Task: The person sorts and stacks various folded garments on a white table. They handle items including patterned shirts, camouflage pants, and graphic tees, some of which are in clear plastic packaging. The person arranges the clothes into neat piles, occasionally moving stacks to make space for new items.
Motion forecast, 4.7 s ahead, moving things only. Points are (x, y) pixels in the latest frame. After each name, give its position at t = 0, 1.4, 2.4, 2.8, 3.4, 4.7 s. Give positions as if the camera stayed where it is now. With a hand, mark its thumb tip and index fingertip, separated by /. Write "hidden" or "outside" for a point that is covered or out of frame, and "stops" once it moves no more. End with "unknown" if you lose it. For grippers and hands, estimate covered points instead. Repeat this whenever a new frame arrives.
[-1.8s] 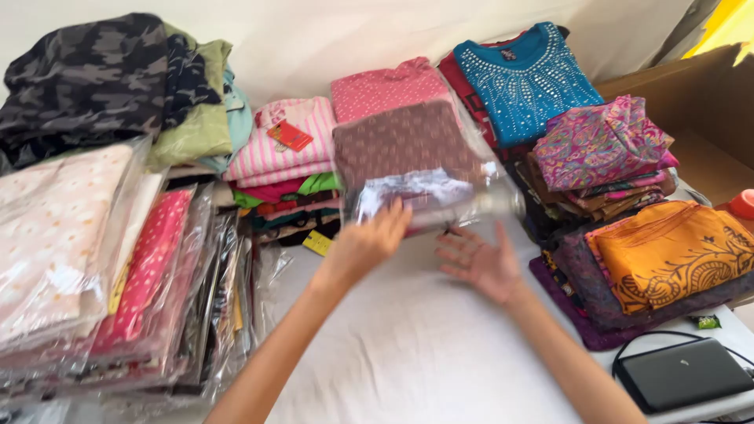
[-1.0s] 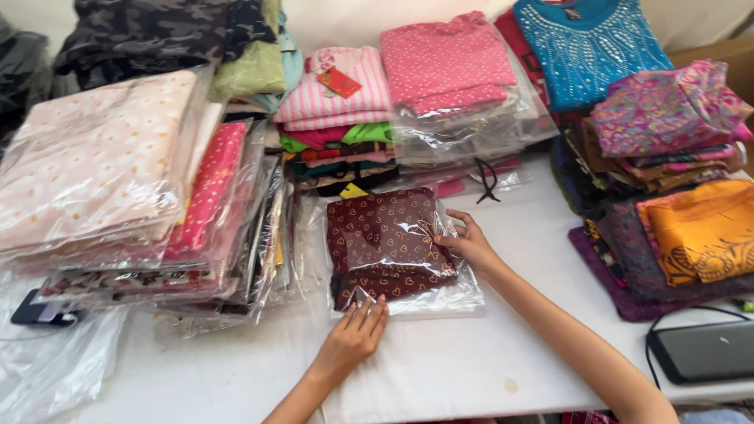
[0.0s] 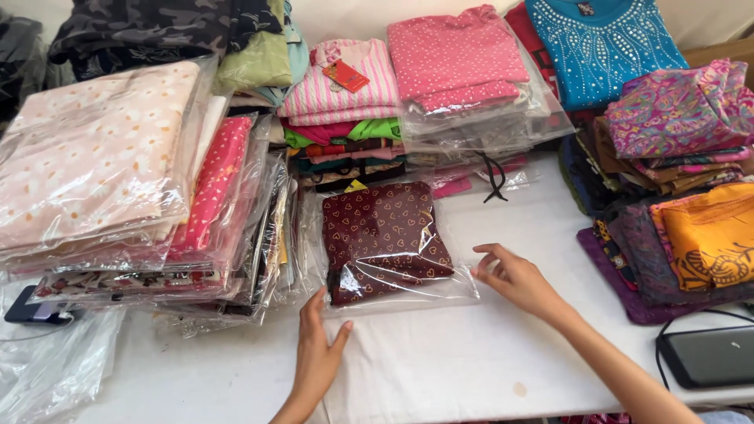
bagged pink polka-dot garment: (457, 61) (460, 60) (462, 274) (463, 266) (461, 269) (401, 253)
left hand: (351, 322)/(318, 287) (450, 139)/(463, 108) (379, 413)/(397, 357) (390, 335)/(387, 339) (439, 351)/(458, 327) (341, 186)/(318, 172)
right hand: (476, 265)/(479, 249) (495, 221)/(490, 209) (557, 398)/(537, 381) (544, 329)/(535, 326) (531, 359)/(528, 332) (424, 182)/(440, 175)

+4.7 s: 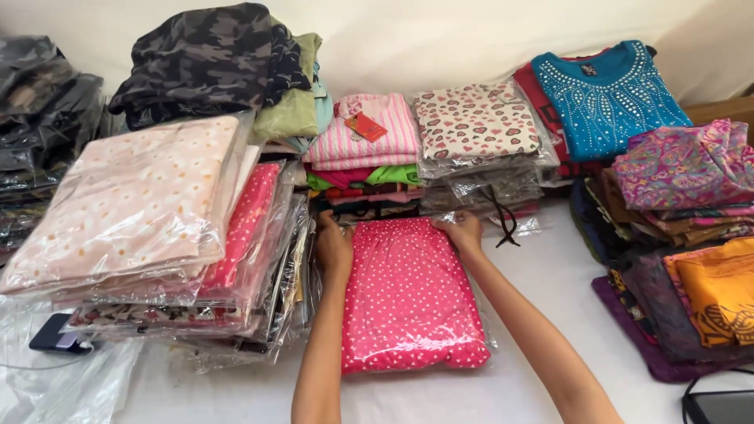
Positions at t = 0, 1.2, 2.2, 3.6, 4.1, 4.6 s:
bagged pink polka-dot garment: (410, 294) (405, 367) stops
bagged white heart-print garment: (477, 122) (468, 120) (413, 256) (396, 287) stops
bagged green camouflage pants: hidden hidden (488, 125) (479, 129) (483, 133) (464, 287)
left hand: (353, 225)/(331, 211) (408, 237)/(409, 228) (360, 299)/(342, 268) (446, 408)/(457, 386) (422, 378)/(423, 354) (392, 271)/(411, 282)
right hand: (433, 222)/(449, 215) (465, 159)/(450, 151) (440, 318)/(418, 297) (471, 173)/(469, 150) (472, 159)/(467, 151) (444, 337)/(429, 310)

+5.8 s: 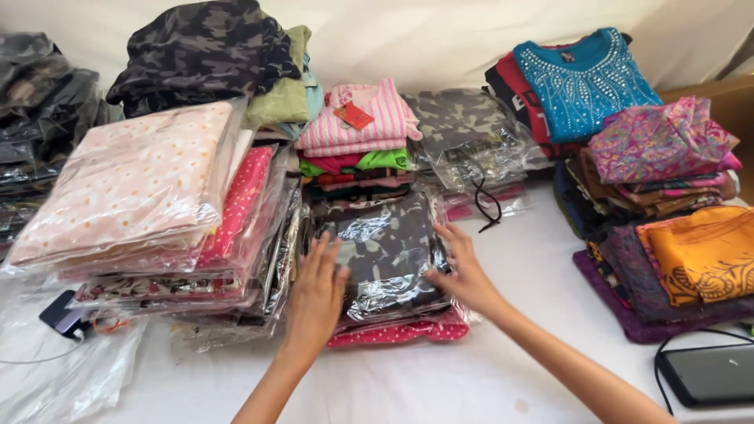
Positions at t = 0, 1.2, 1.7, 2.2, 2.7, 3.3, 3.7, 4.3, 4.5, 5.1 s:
bagged camouflage pants with black drawstring: (462, 124) (479, 117) (478, 197) (487, 261) (500, 261) (523, 265) (460, 262) (370, 245) (367, 246) (365, 237)
left hand: (348, 270)/(325, 231) (445, 162)/(456, 150) (414, 242)/(437, 225) (449, 269)/(435, 232) (490, 309)/(496, 291) (502, 200)/(499, 213) (378, 256)/(391, 256) (361, 321)/(353, 313) (351, 347)/(314, 320) (408, 303)/(393, 256)
right hand: (427, 270)/(432, 225) (492, 238)/(502, 218) (550, 253)/(542, 241) (556, 331)/(560, 301) (551, 327)/(556, 300) (573, 297)/(606, 273) (515, 235)/(545, 181) (394, 238)/(398, 219) (402, 247)/(405, 208) (398, 237)/(397, 206)

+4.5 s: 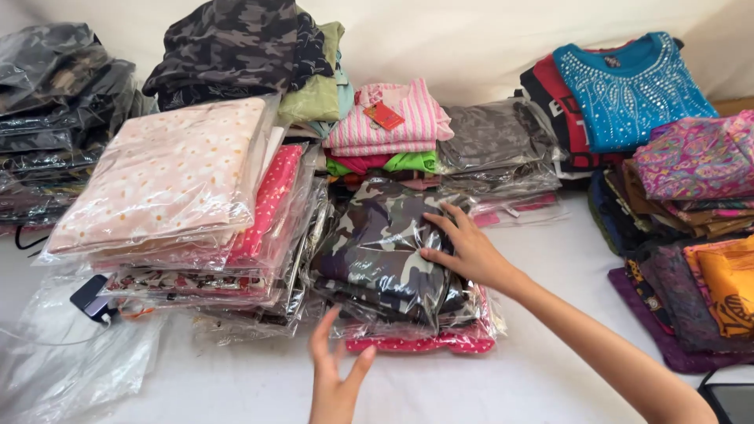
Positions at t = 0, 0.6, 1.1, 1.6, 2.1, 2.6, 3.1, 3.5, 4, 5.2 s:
bagged dark grey camouflage pants: (492, 138) (492, 138) (492, 138) (492, 138) (498, 136) (514, 134) (530, 245) (575, 198) (398, 247) (398, 248)
bagged brown camouflage pants: hidden hidden hidden hidden hidden (551, 140) (551, 140) (551, 140) (551, 140) (492, 145)
left hand: (366, 350)/(331, 319) (427, 311)/(414, 261) (393, 251)/(369, 215) (385, 245)/(367, 208) (492, 165)/(493, 144) (489, 145)/(490, 145) (501, 291)/(513, 269) (495, 246)/(527, 215) (360, 313)/(358, 267) (398, 265)/(381, 225)
right hand: (425, 253)/(430, 214) (421, 243)/(422, 211) (422, 258)/(431, 208) (412, 286)/(417, 241) (510, 286)/(501, 282) (517, 278)/(500, 277) (583, 247)/(565, 249) (629, 204)/(619, 173) (450, 255)/(448, 238) (529, 178)/(519, 147)

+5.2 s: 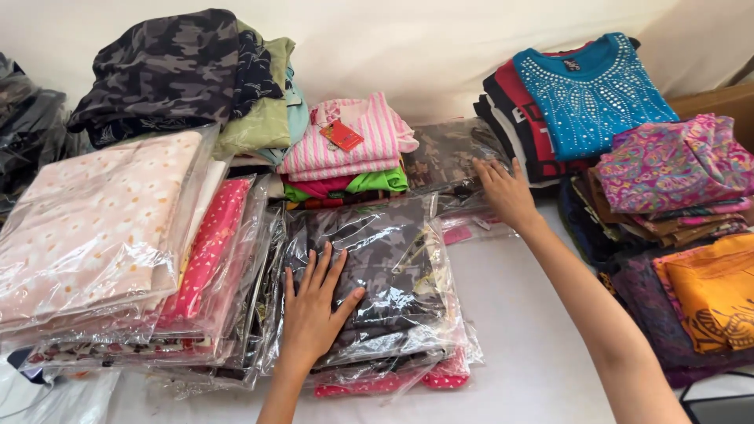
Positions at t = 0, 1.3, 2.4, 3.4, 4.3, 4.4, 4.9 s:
bagged brown camouflage pants: (454, 155) (406, 172) (359, 244) stops
bagged olive and tan camouflage pants: hidden hidden (468, 167) (455, 157) (488, 141) (483, 129) (344, 245)
left hand: (361, 292)/(342, 250) (348, 182)/(343, 158) (372, 280)/(353, 234) (392, 279)/(362, 233) (389, 283)/(356, 235) (391, 292)/(367, 245) (259, 281)/(281, 269)
right hand: (493, 186)/(480, 155) (510, 118)/(486, 100) (398, 308)/(391, 253) (475, 192)/(460, 174) (508, 83)/(521, 85) (511, 63)/(517, 63) (367, 298)/(340, 273)

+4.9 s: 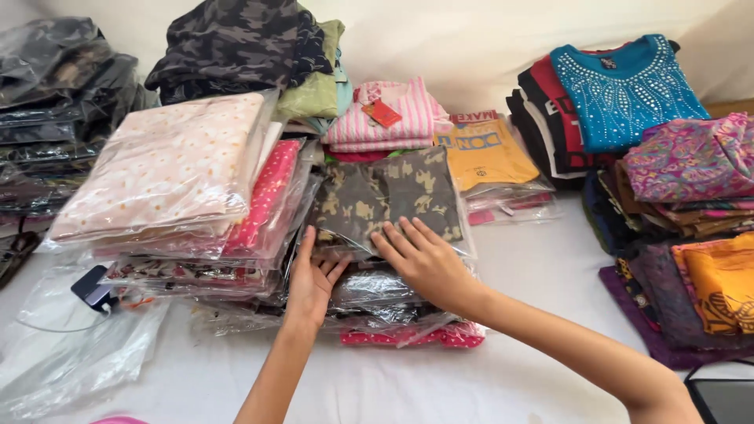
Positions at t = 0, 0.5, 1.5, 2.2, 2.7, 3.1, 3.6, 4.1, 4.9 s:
bagged olive and tan camouflage pants: (386, 203) (377, 229) (384, 230) stops
bagged yellow graphic T-shirt: (485, 153) (485, 153) (485, 153) (485, 153) (493, 119) (495, 117) (520, 101) (449, 101) (377, 212)
left hand: (303, 232)/(322, 227) (316, 277)/(293, 265) (383, 232)/(358, 193) (384, 229)/(360, 194) (385, 228)/(361, 192) (385, 229)/(361, 193) (382, 230)/(358, 193) (317, 219)/(347, 194) (359, 286)/(346, 254)
right hand: (401, 256)/(379, 231) (434, 287)/(416, 250) (464, 217)/(433, 214) (496, 205)/(485, 181) (527, 185)/(523, 174) (512, 191)/(508, 180) (545, 109)/(553, 113) (573, 73)/(565, 78) (376, 303)/(377, 250)

